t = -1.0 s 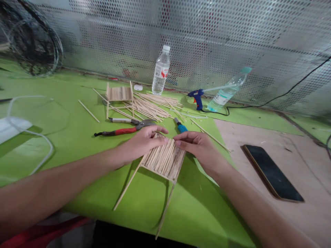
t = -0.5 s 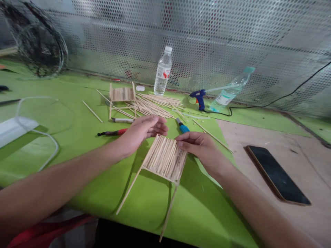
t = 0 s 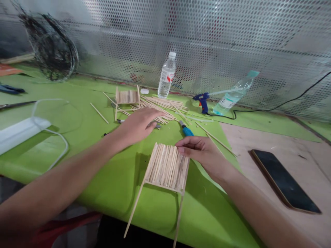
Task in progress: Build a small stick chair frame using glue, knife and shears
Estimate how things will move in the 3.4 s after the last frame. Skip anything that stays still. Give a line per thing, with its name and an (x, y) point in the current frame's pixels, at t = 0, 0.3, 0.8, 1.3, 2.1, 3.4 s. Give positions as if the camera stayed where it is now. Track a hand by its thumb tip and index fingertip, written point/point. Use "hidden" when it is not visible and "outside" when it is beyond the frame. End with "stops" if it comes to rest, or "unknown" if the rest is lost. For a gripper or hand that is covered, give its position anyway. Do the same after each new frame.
wooden stick chair frame with slatted panel and long legs: (167, 169) (167, 170) (168, 176) (169, 174) (171, 169) (173, 165)
left hand: (156, 124)/(166, 116) (157, 127)/(163, 123) (168, 146)/(173, 140) (169, 142)/(171, 141) (161, 138)/(168, 141) (169, 130)/(174, 135)
right hand: (176, 149)/(176, 146) (176, 149)/(176, 148) (173, 155)/(174, 153) (174, 152)/(175, 150) (177, 149)/(178, 147) (180, 145)/(179, 143)

